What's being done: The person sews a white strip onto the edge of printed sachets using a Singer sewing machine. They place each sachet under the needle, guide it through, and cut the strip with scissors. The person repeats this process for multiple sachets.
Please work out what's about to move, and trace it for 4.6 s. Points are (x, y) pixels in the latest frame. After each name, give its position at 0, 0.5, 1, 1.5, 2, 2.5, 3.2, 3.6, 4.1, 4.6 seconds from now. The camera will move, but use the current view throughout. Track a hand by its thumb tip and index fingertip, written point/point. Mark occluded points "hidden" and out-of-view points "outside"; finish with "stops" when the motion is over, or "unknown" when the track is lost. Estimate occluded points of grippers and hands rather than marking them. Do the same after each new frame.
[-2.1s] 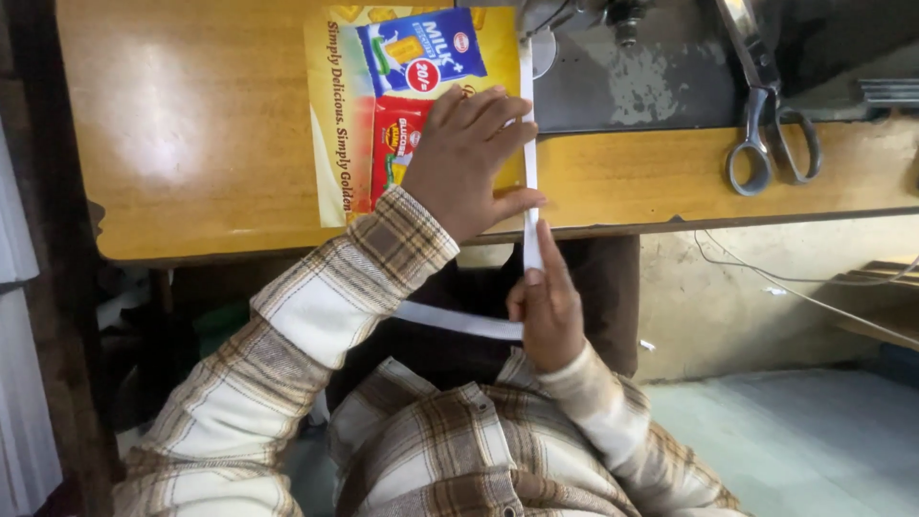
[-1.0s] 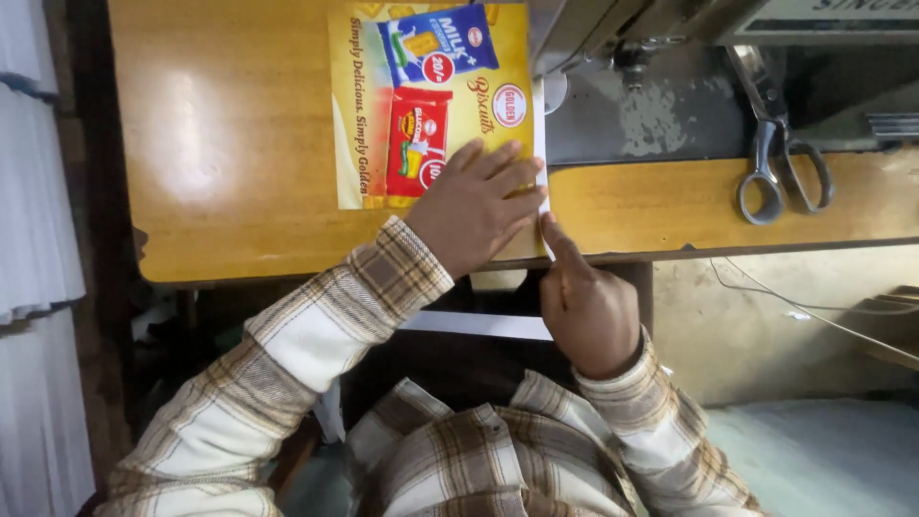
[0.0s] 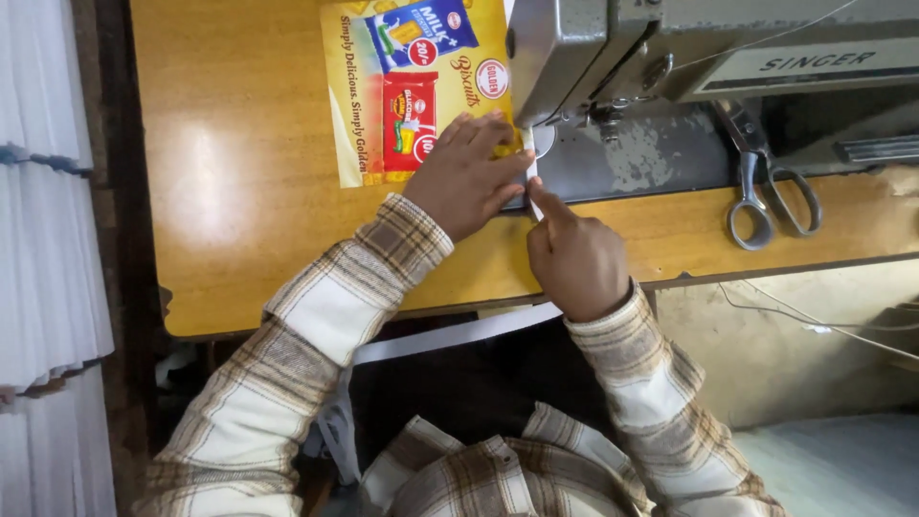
red soy sauce advert sheet: hidden hidden hidden hidden outside outside outside (411, 267) (444, 289) (459, 289)
long white strip: (534, 194) (543, 251) (549, 269) (550, 268) (565, 318) (556, 302) (556, 282) (563, 284) (563, 294) (568, 307)
left hand: (526, 190)/(527, 164) (528, 210)/(533, 194) (554, 226)/(545, 200) (545, 244)/(544, 230) (368, 386)/(347, 369) outside (207, 331)/(233, 304) (541, 203)/(535, 193) (535, 276)/(534, 234) (540, 253)/(539, 219)
right hand: (548, 224)/(534, 190) (554, 294)/(546, 252) (575, 338)/(556, 293) (564, 325)/(553, 291) (566, 341)/(566, 307) (563, 350)/(565, 307) (564, 352)/(563, 306) (570, 349)/(570, 301) (562, 350)/(571, 301) (573, 343)/(571, 295)

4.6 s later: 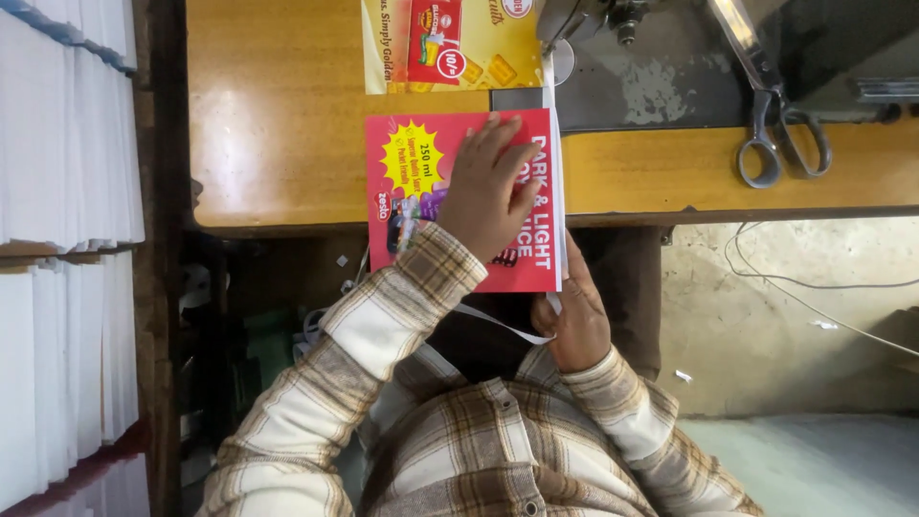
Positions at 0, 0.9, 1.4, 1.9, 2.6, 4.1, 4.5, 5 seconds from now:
long white strip: (560, 237) (561, 211) (560, 208) (560, 202) (557, 198) (551, 199) (552, 192) (550, 190)
left hand: (537, 182)/(539, 146) (540, 177)/(541, 151) (550, 182)/(553, 131) (551, 178)/(559, 146) (556, 203)/(551, 164) (560, 207)/(549, 166) (557, 214)/(547, 152) (558, 210)/(545, 153)
right hand: (562, 270)/(564, 226) (582, 247)/(571, 215) (560, 264)/(565, 221) (554, 273)/(563, 234) (557, 266)/(560, 232) (548, 256)/(547, 219) stops

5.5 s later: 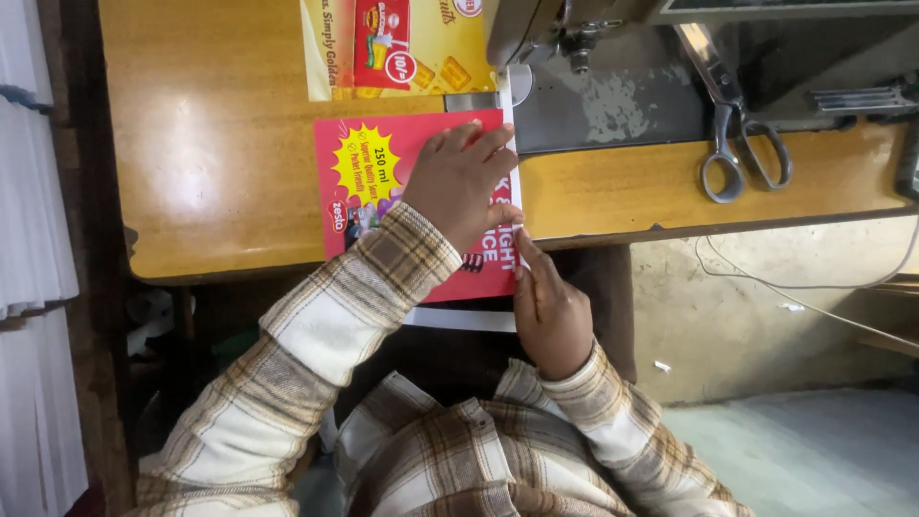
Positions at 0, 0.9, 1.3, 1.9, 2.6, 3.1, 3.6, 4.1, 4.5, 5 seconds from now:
red soy sauce advert sheet: (412, 205) (410, 191) (410, 191) (419, 196) (415, 194) (412, 194) (414, 192) (413, 192) (413, 188) (410, 175)
long white strip: (517, 208) (515, 198) (516, 190) (519, 202) (516, 202) (515, 200) (516, 203) (515, 206) (516, 206) (514, 195)
left hand: (523, 218)/(512, 161) (525, 202)/(512, 147) (508, 202)/(509, 157) (518, 222)/(517, 162) (515, 221)/(513, 162) (513, 221)/(513, 154) (514, 229)/(510, 169) (516, 233)/(512, 166) (513, 230)/(511, 166) (517, 218)/(512, 153)
right hand: (518, 271)/(516, 233) (521, 257)/(517, 216) (522, 271)/(522, 229) (531, 280)/(527, 234) (528, 291)/(525, 244) (531, 293)/(521, 244) (532, 292)/(521, 242) (528, 292)/(521, 245) (526, 295)/(522, 240) (524, 277)/(510, 234)

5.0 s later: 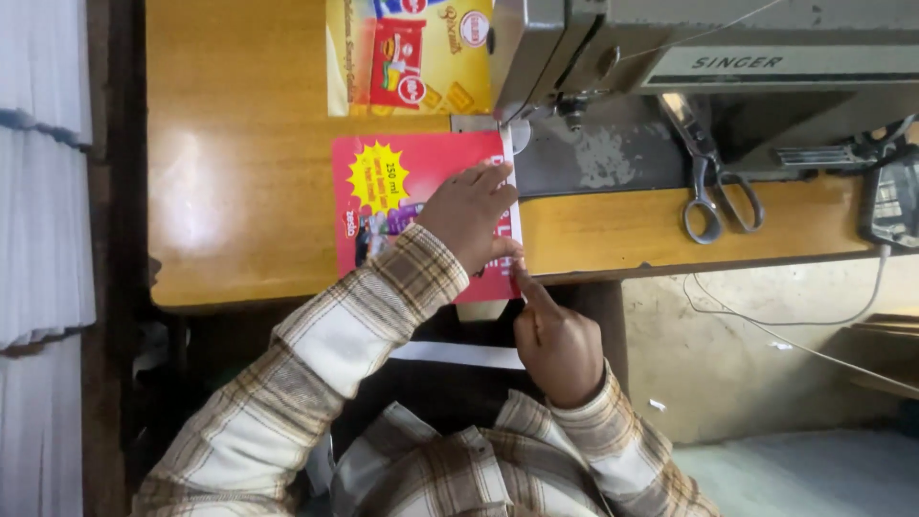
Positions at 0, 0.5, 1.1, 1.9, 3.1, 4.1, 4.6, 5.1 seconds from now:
red soy sauce advert sheet: (422, 218) (420, 191) (409, 202) (411, 146) (376, 67) (408, 129) stops
long white strip: (517, 237) (515, 223) (516, 265) (514, 227) (510, 156) (524, 266) stops
left hand: (519, 258)/(515, 199) (523, 242)/(510, 192) (524, 258)/(511, 220) (517, 238)/(512, 212) (512, 187)/(515, 169) (543, 279)/(521, 245) stops
right hand: (527, 313)/(515, 273) (522, 296)/(514, 248) (530, 323)/(518, 281) (526, 276)/(512, 235) (519, 203)/(515, 190) (529, 337)/(520, 299) (526, 333)/(521, 293) (525, 331)/(522, 287)

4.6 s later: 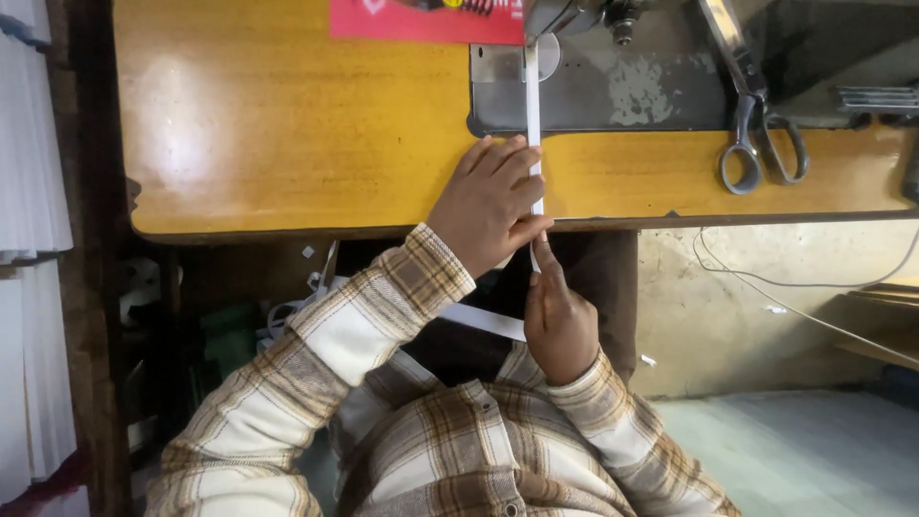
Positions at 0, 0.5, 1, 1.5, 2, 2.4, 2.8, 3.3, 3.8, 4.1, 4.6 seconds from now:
long white strip: (537, 205) (536, 203) (535, 198) (534, 184) (535, 166) (541, 165) (536, 177) (533, 176) (534, 199) (534, 193) (531, 168)
left hand: (556, 222)/(537, 189) (551, 219)/(540, 185) (547, 210)/(538, 180) (537, 166)/(535, 149) (519, 121)/(541, 114) (509, 109)/(530, 106) (523, 122)/(539, 103) (540, 145)/(522, 122) (557, 215)/(534, 173) (556, 210)/(534, 169) (554, 179)/(531, 142)
right hand: (537, 279)/(534, 236) (537, 276)/(537, 228) (538, 270)/(533, 220) (543, 256)/(537, 200) (543, 242)/(541, 187) (555, 240)/(551, 187) (544, 244)/(539, 187) (536, 245)/(533, 187) (540, 281)/(532, 232) (537, 275)/(530, 229) (538, 253)/(534, 202)

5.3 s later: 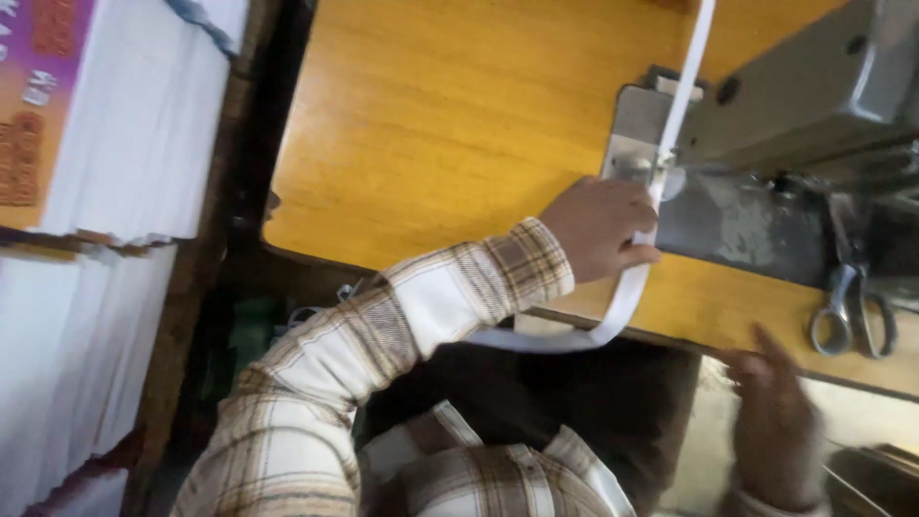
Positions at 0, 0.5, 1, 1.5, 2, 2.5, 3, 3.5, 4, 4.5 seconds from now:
long white strip: (633, 280) (619, 290) (630, 333) (639, 305) (640, 287) (638, 310) (634, 315) (641, 301) (638, 300) (640, 292)
left hand: (659, 258)/(643, 238) (602, 366)/(578, 348) (594, 441)/(589, 444) (644, 291)/(655, 252) (651, 294)/(659, 237) (655, 293)/(666, 237) (648, 287)/(659, 240) (657, 318)/(647, 270) (652, 290)/(651, 241) (651, 278)/(656, 227)
right hand: (746, 360)/(730, 343) (615, 356)/(653, 316) (632, 362)/(636, 313) (630, 352)/(650, 311) (628, 351)/(645, 316) (624, 376)/(641, 334) (623, 378)/(638, 337) (624, 383)/(631, 335) (632, 361)/(644, 319) (636, 352)/(646, 314)

